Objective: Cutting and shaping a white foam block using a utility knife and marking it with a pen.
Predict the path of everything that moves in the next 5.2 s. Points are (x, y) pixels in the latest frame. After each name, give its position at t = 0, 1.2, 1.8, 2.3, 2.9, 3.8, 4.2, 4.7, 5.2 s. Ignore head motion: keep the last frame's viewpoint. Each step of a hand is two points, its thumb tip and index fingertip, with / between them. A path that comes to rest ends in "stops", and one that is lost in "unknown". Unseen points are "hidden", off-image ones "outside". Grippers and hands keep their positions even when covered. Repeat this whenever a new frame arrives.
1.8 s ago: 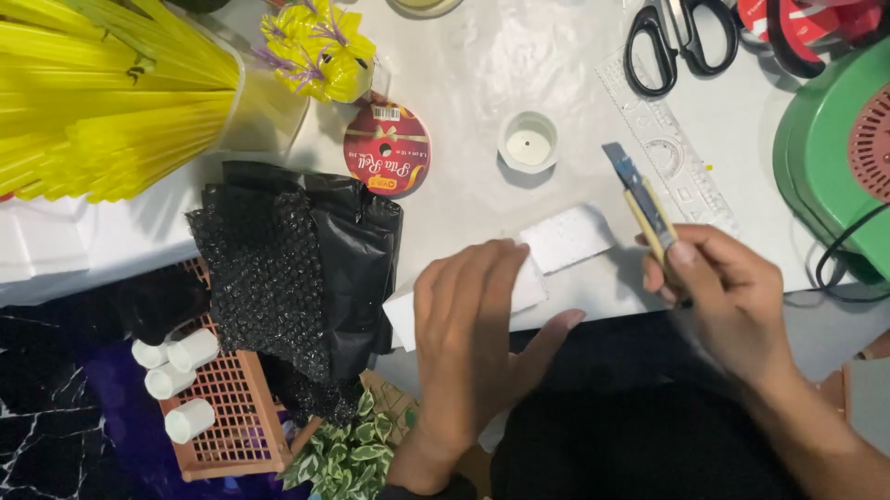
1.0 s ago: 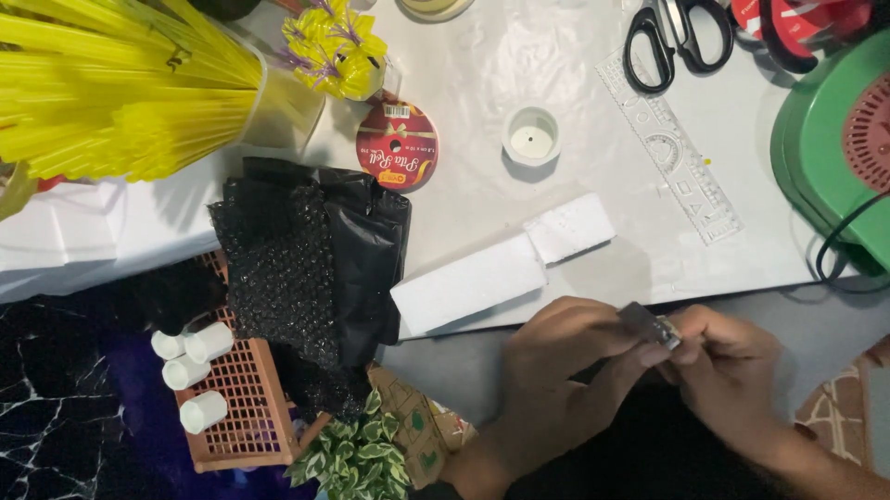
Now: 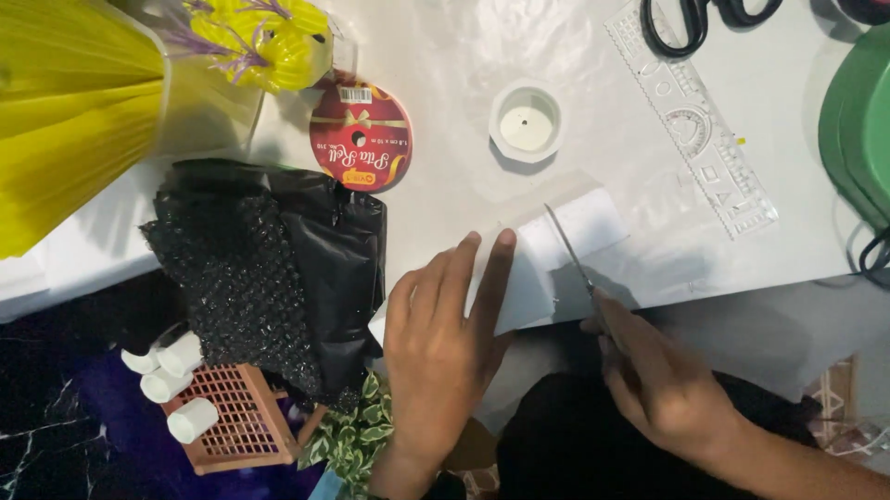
yellow utility knife: (595, 296) (553, 278) (554, 280) (553, 278) (548, 271) (545, 272) (550, 275) (556, 278) (568, 294)
large white foam block: (473, 289) (480, 271) (485, 259) (487, 262) (489, 265) (478, 266) (476, 267) (480, 248) (482, 245)
left hand: (501, 314)/(504, 239) (509, 292)/(490, 234) (504, 283)/(491, 235) (498, 287)/(492, 235) (493, 299)/(491, 235) (491, 289)/(484, 230) (485, 289)/(483, 230) (507, 279)/(486, 230) (511, 281)/(486, 231)
right hand: (611, 361)/(605, 301) (580, 348)/(566, 295) (577, 347)/(572, 304) (579, 331)/(561, 287) (574, 322)/(556, 284) (580, 331)/(549, 282) (587, 328)/(559, 289) (590, 326)/(563, 286) (577, 331)/(548, 276)

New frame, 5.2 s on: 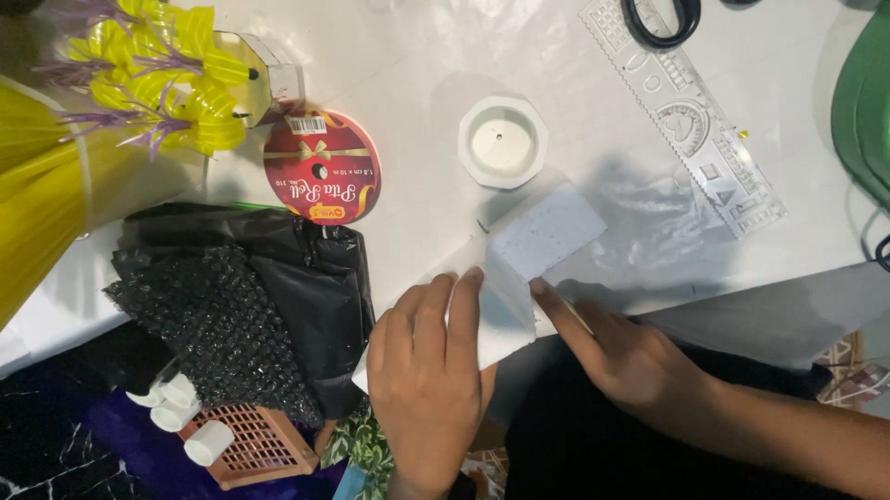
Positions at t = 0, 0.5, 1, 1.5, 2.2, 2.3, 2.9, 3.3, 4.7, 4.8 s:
yellow utility knife: (567, 308) (561, 295) (562, 294) (555, 291) (550, 286) (551, 285) (552, 285) (576, 303) (657, 157) (657, 157)
large white foam block: (462, 324) (467, 336) (459, 339) (459, 340) (458, 341) (459, 340) (458, 338) (458, 342) (450, 380) (452, 374)
small white foam block: (548, 232) (548, 232) (548, 232) (548, 232) (548, 232) (548, 232) (548, 232) (548, 232) (596, 271) (598, 268)
left hand: (502, 332)/(470, 271) (497, 322)/(469, 271) (495, 318)/(467, 268) (497, 319)/(468, 269) (496, 320)/(468, 271) (494, 320)/(468, 270) (497, 322)/(469, 269) (497, 322)/(470, 271) (494, 369)/(466, 321) (496, 372)/(469, 318)
right hand: (580, 343)/(544, 293) (556, 376)/(539, 278) (575, 364)/(544, 279) (605, 362)/(559, 294) (614, 366)/(561, 294) (621, 366)/(562, 293) (607, 358)/(562, 297) (637, 390)/(590, 316) (640, 305)/(609, 214) (643, 304)/(614, 212)

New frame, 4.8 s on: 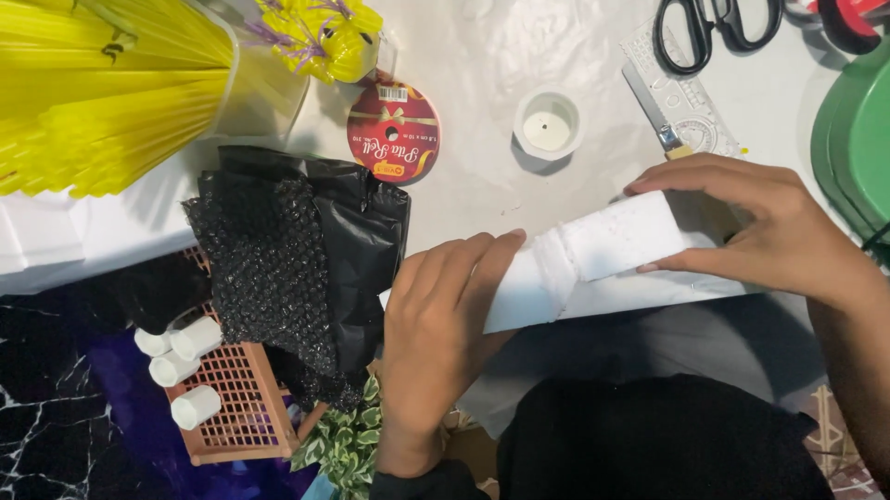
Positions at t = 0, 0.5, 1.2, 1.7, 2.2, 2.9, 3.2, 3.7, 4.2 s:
large white foam block: (492, 289) (498, 287) (452, 289) (465, 315) (349, 281) (110, 215) (135, 222) stops
small white foam block: (620, 236) (635, 230) (672, 174) (636, 200) (633, 200) (633, 200) (633, 200) (633, 200) (628, 222)
left hand: (523, 310)/(515, 241) (523, 302)/(520, 235) (454, 316)/(391, 255) (460, 367)/(385, 312) (305, 313)/(267, 272) (37, 239)/(79, 226) (27, 281)/(117, 256) (497, 286)/(449, 242) (622, 277)/(577, 174)
right hand: (655, 277)/(640, 188) (660, 273)/(646, 185) (683, 219)/(706, 120) (656, 234)/(664, 144) (669, 227)/(698, 159) (677, 233)/(698, 176) (681, 235)/(700, 176) (641, 241)/(625, 148) (629, 252)/(612, 174)

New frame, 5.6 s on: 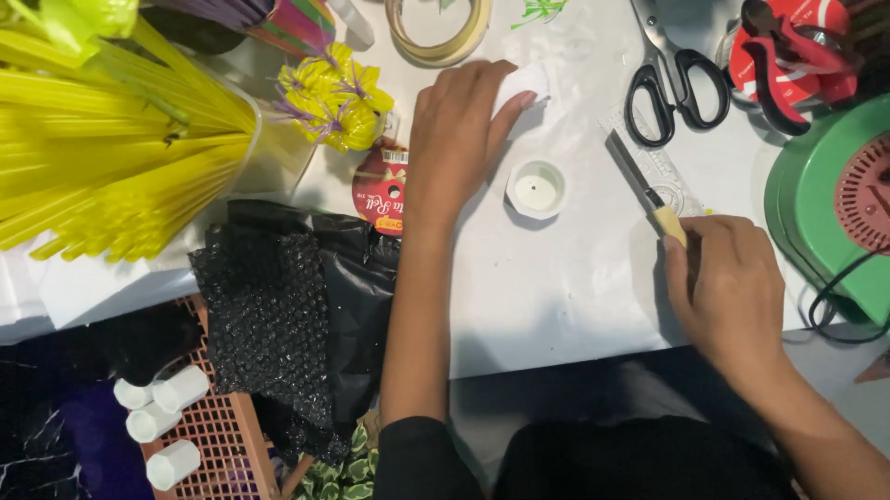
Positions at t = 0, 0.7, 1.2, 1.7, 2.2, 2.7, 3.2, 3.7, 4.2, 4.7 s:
yellow utility knife: (667, 222) (608, 118) (578, 100) (572, 100) (571, 105) (595, 109) (657, 81) (628, 98) (642, 141) (642, 148)
small white foam block: (520, 90) (532, 80) (531, 80) (531, 78) (529, 80) (530, 77) (506, 85) (553, 147) (586, 175) (581, 180)
left hand: (528, 101)/(510, 72) (529, 101)/(534, 55) (524, 101)/(530, 58) (522, 99)/(530, 54) (525, 101)/(529, 56) (528, 106)/(527, 53) (491, 117)/(445, 40) (513, 184)/(508, 141) (545, 237)/(489, 151) (545, 229)/(497, 155)
right hand: (676, 238)/(689, 225) (605, 187)/(615, 117) (591, 213)/(574, 127) (583, 214)/(569, 132) (582, 209)/(570, 132) (608, 200)/(609, 124) (599, 120)/(648, 58) (577, 174)/(596, 88) (599, 216)/(617, 139) (609, 214)/(615, 135)

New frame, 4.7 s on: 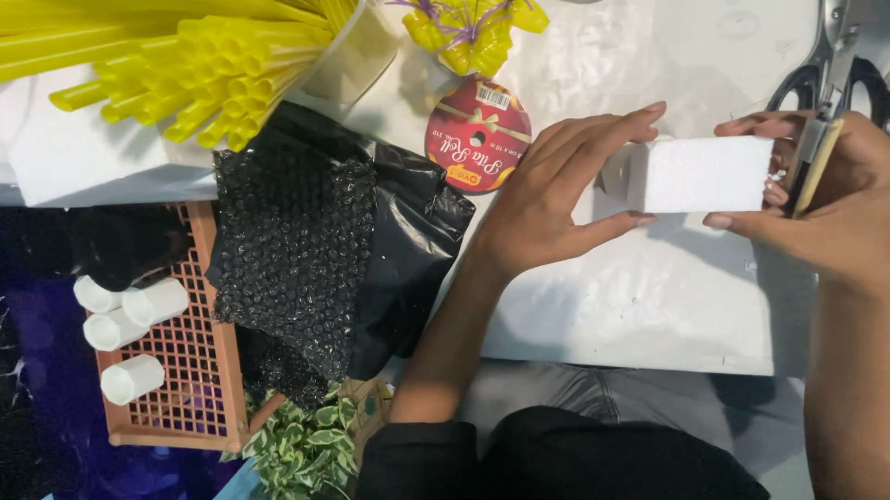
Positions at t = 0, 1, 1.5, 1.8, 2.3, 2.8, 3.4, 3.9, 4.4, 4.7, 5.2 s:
yellow utility knife: (814, 156) (815, 154) (813, 155) (812, 154) (812, 157) (819, 143) (834, 130) (821, 144) stops
left hand: (651, 220)/(649, 120) (626, 209)/(652, 113) (623, 212)/(650, 114) (626, 211)/(648, 115) (626, 211)/(649, 114) (630, 204)/(644, 108) (633, 194)/(645, 103) (629, 201)/(643, 108) (638, 196)/(646, 105) (638, 196)/(645, 104) (632, 190)/(647, 104)
right hand: (714, 220)/(766, 133) (707, 222)/(753, 142) (708, 222)/(748, 145) (706, 223)/(749, 146) (707, 221)/(752, 145) (706, 220)/(751, 131) (710, 226)/(760, 131) (709, 228)/(751, 132) (709, 224)/(756, 130) (715, 217)/(757, 123) (711, 218)/(753, 122)

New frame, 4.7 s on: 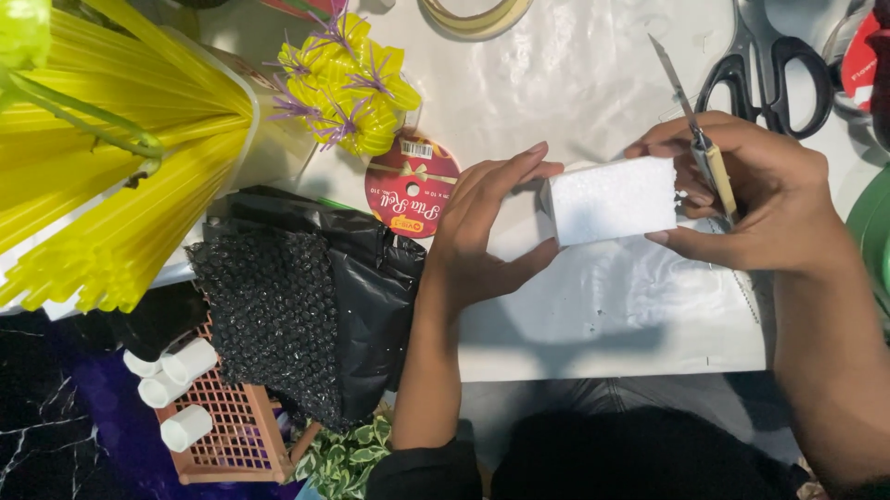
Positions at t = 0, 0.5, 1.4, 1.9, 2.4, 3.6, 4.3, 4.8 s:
yellow utility knife: (712, 168) (710, 174) (708, 176) (767, 165) (691, 162) (672, 194) stops
small white foam block: (612, 201) (608, 200) (606, 207) (600, 195) (513, 134) (589, 194) (555, 204) (533, 206)
small white octagonal pot: (565, 190) (565, 190) (565, 190) (565, 190) (565, 190) (758, 201) (624, 183) (591, 196)
left hand: (563, 230)/(537, 153) (556, 225)/(537, 154) (556, 231)/(538, 159) (564, 253)/(512, 155) (460, 187)/(490, 163) (538, 220)/(549, 170) (572, 239)/(545, 150) (557, 237)/(533, 148)
right hand: (649, 236)/(664, 143) (644, 238)/(659, 142) (647, 245)/(662, 150) (675, 243)/(699, 132) (695, 207)/(719, 144) (725, 270)/(862, 147) (602, 258)/(577, 177) (577, 258)/(536, 192)

